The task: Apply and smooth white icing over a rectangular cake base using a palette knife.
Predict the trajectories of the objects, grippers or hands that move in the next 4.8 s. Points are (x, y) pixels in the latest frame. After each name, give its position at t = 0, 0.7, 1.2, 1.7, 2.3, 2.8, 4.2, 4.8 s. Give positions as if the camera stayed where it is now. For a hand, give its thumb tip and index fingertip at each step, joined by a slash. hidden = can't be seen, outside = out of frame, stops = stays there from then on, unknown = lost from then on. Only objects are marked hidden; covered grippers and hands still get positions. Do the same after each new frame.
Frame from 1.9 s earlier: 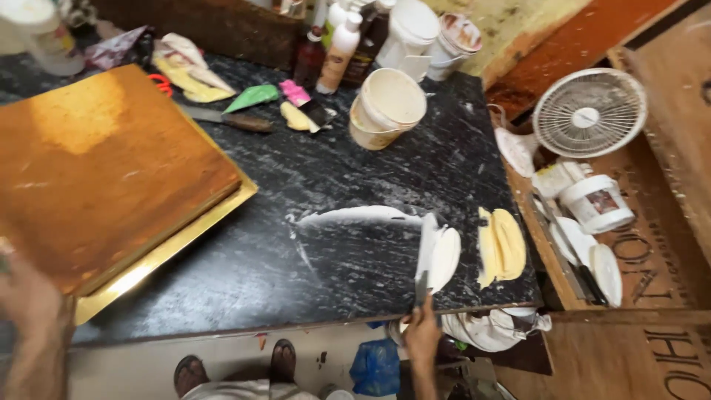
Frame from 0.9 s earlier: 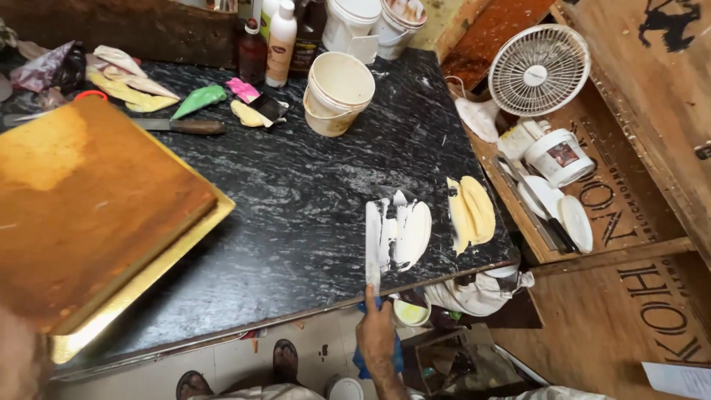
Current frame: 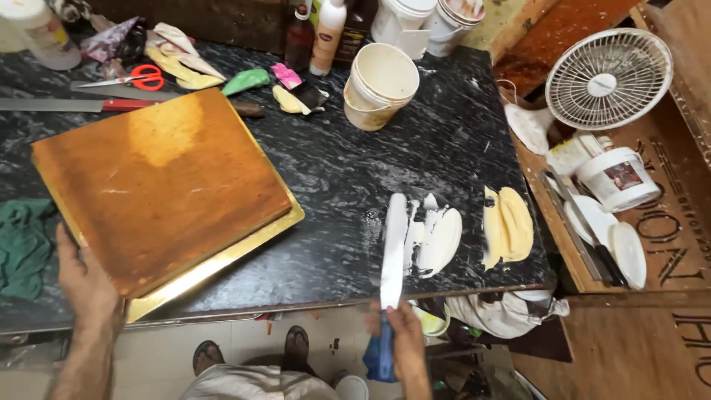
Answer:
rectangular cake on gold board: (167, 187) (168, 181) (175, 180) (171, 172) (168, 173) (167, 173) (149, 165) (153, 183)
palette knife with blue handle: (391, 283) (450, 299) (383, 278) (293, 210) (295, 212) (215, 257) (438, 254) (428, 273)
left hand: (82, 237)/(66, 221) (89, 238)/(110, 236) (98, 233)/(74, 220) (110, 241)/(66, 236) (109, 245)/(66, 242) (111, 244)/(70, 240) (138, 298)/(96, 272) (115, 295)/(102, 258)
right hand: (389, 306)/(382, 306) (452, 339)/(455, 316) (380, 322)/(388, 293) (294, 239)/(291, 208) (297, 242)/(283, 210) (239, 291)/(224, 258) (431, 282)/(440, 264) (425, 303)/(431, 287)

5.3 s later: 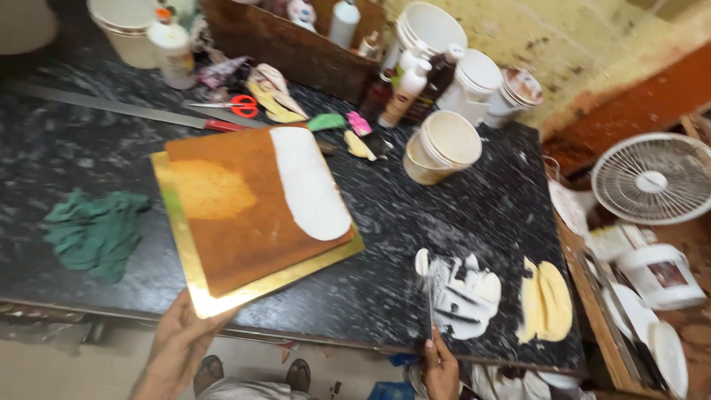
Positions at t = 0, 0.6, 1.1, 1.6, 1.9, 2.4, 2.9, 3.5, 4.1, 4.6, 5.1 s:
rectangular cake on gold board: (258, 207) (257, 205) (252, 203) (261, 203) (250, 209) (226, 202) (223, 200) (247, 200) (251, 203) stops
palette knife with blue handle: (431, 311) (420, 281) (354, 264) (312, 259) (355, 239) (395, 254) (476, 335) (380, 262) (377, 252) (323, 237) (335, 259)
left hand: (214, 317)/(211, 280) (207, 327)/(202, 280) (184, 296)/(200, 268) (175, 230)/(168, 213) (164, 229)/(165, 214) (150, 216)/(162, 207) (147, 219)/(170, 209) (153, 218)/(174, 218) (158, 218)/(177, 217) stops
right hand: (427, 344)/(428, 329) (423, 322)/(425, 298) (359, 299)/(358, 272) (333, 298)/(330, 271) (358, 284)/(358, 249) (398, 289)/(405, 269) (467, 361)/(476, 347) (394, 304)/(396, 280) (380, 284)/(385, 262) (344, 276)/(344, 251) (338, 300)/(334, 267)

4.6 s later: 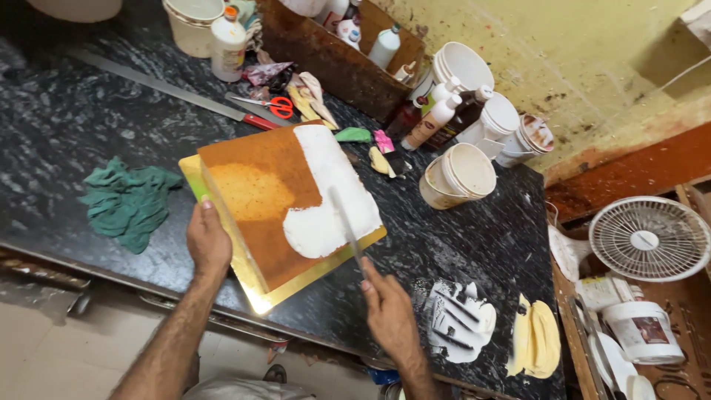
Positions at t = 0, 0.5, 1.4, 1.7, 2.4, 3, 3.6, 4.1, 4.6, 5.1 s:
rectangular cake on gold board: (287, 202) (284, 199) (285, 202) (280, 202) (274, 204) (274, 200) (278, 201) (283, 203) (275, 208) (264, 208)
palette knife with blue handle: (353, 242) (360, 265) (378, 258) (338, 297) (327, 266) (321, 283) (473, 327) (482, 356) (418, 260) (364, 218)
left hand: (206, 202)/(220, 205) (208, 204)/(220, 204) (258, 306)/(259, 266) (274, 305)/(265, 270) (274, 305)/(269, 274) (274, 304)/(267, 272) (251, 305)/(250, 264) (258, 306)/(259, 274) (267, 310)/(262, 278) (269, 302)/(258, 271)
right hand: (369, 282)/(370, 259) (358, 304)/(357, 272) (374, 299)/(383, 275) (346, 343)/(351, 313) (342, 306)/(342, 276) (339, 321)/(336, 290) (457, 355)/(474, 333) (471, 385)/(481, 374) (423, 308)/(428, 284) (366, 257)/(367, 234)

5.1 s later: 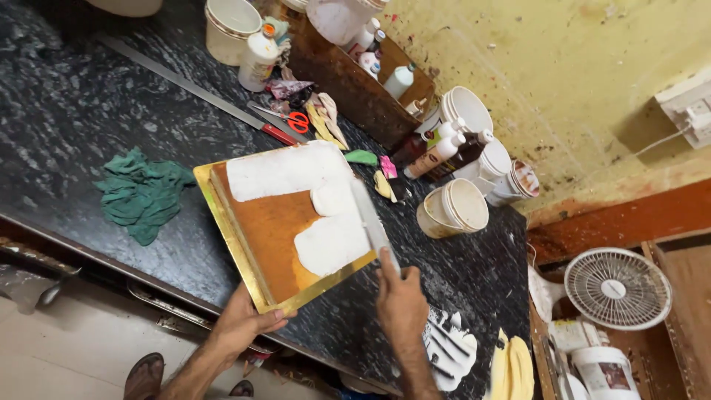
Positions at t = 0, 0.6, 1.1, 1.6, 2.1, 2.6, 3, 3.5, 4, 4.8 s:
rectangular cake on gold board: (289, 217) (293, 213) (295, 208) (294, 202) (306, 217) (306, 221) (299, 219) (300, 218) (298, 218) (294, 216)
palette knife with blue handle: (380, 240) (295, 268) (445, 342) (457, 378) (433, 329) (388, 290) (389, 273) (335, 270) (297, 264) (319, 317)
left hand: (281, 307)/(272, 276) (280, 304)/(269, 271) (278, 306)/(270, 272) (297, 315)/(286, 293) (233, 300)/(221, 274) (242, 310)/(234, 275) (247, 314)/(243, 285) (252, 314)/(244, 285) stops
right hand: (379, 277)/(380, 255) (317, 310)/(314, 281) (439, 371)/(446, 354) (452, 396)/(458, 388) (434, 366)/(437, 349) (395, 333)/(398, 310) (392, 310)/(397, 289) (349, 321)/(347, 292) (314, 307)/(316, 277) (318, 374)/(332, 341)

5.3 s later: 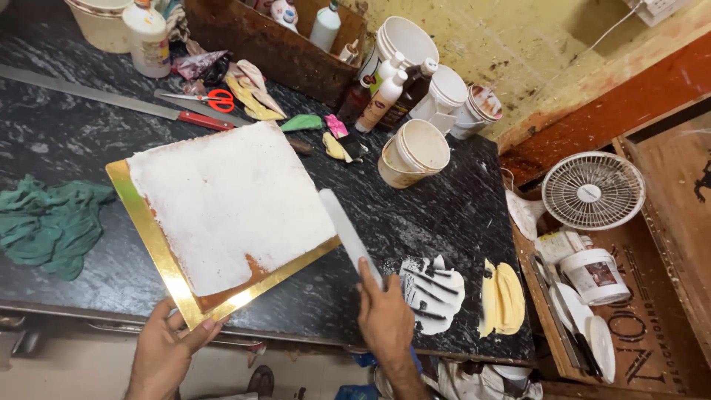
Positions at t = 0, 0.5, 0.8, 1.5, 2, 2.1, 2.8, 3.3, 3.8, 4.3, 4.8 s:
palette knife with blue handle: (360, 256) (306, 266) (350, 241) (313, 248) (326, 330) (318, 308) (297, 208) (326, 237) (289, 274) (344, 236) (267, 301)
left hand: (209, 323)/(196, 295) (204, 322)/(189, 295) (204, 321)/(188, 294) (89, 247)/(89, 229) (95, 242)/(95, 225) (99, 239)/(99, 223) (112, 252)/(108, 235) (175, 315)/(166, 295) (230, 324)/(222, 305) (239, 324)/(237, 306) (244, 325)/(240, 302)
right hand: (360, 290)/(360, 261) (332, 309)/(329, 278) (359, 286)/(359, 261) (314, 295)/(319, 266) (340, 364)/(335, 345) (337, 341)/(329, 318) (324, 240)/(317, 215) (339, 281)/(336, 255) (292, 327)/(298, 296) (356, 279)/(357, 256) (288, 344)/(280, 310)

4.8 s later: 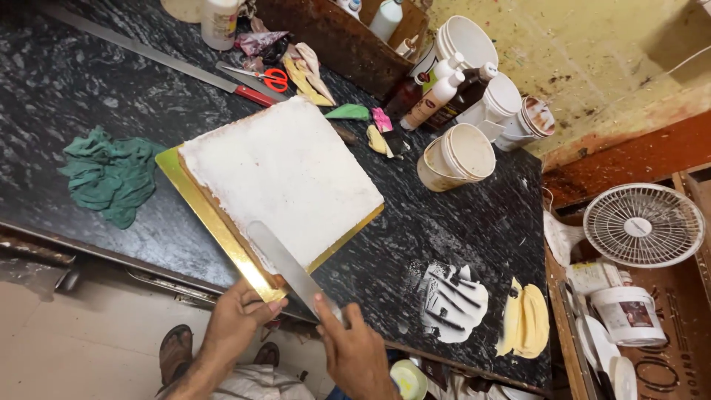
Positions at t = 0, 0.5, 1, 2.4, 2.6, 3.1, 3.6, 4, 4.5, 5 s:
palette knife with blue handle: (307, 287) (400, 237) (315, 245) (398, 257) (423, 249) (329, 249) (403, 257) (379, 208) (372, 214) (347, 299)
left hand: (280, 305)/(278, 282) (229, 299)/(224, 270) (258, 297)/(256, 279) (265, 298)/(263, 279) (267, 299)/(263, 281) (280, 298)/(277, 273) (264, 300)/(262, 279) (255, 297)/(260, 283) (268, 297)/(266, 279) (273, 292)/(274, 281)
right hand: (321, 331)/(318, 298) (406, 282)/(411, 256) (337, 291)/(336, 253) (397, 298)/(402, 274) (419, 288)/(426, 267) (346, 296)/(343, 265) (403, 292)/(406, 261) (372, 253)/(383, 229) (360, 255)/(373, 232) (349, 346)/(354, 319)

